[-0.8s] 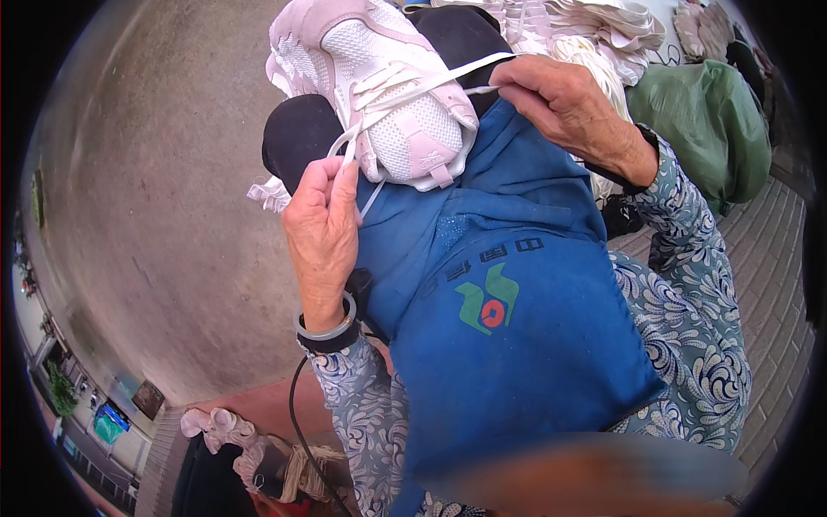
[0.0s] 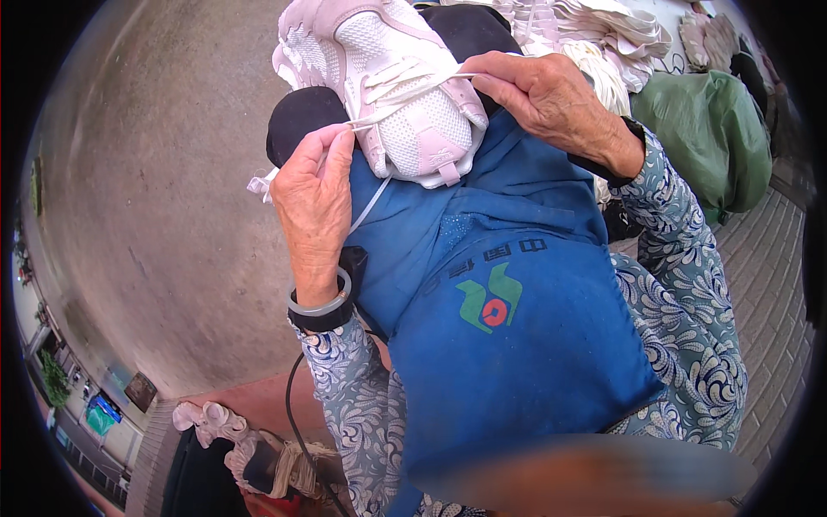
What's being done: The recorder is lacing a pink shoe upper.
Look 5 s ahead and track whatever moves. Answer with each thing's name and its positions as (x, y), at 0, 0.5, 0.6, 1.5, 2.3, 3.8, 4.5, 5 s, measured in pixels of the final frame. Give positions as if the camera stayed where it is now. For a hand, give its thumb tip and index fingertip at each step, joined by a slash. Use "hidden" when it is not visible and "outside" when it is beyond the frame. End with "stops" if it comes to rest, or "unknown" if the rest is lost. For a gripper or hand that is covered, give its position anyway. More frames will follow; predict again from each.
pink and white shoe upper: (398, 88) (399, 90) (398, 89) (397, 90) (364, 102) (392, 77) (384, 81) (365, 84)
white shoelace: (403, 92) (403, 94) (402, 93) (400, 93) (367, 113) (382, 94) (389, 97) (412, 111)
left hand: (351, 129)/(352, 133) (351, 113)/(356, 120) (353, 116)/(356, 121) (352, 119)/(345, 125) (358, 168)/(319, 134) (377, 142)/(360, 111) (371, 144)/(358, 120) (417, 130)/(458, 146)
right hand: (480, 82)/(469, 68) (470, 76)/(482, 83) (467, 75)/(480, 80) (449, 89)/(463, 95) (425, 132)/(439, 101) (403, 136)/(393, 116) (397, 147)/(404, 135) (503, 334)/(498, 319)

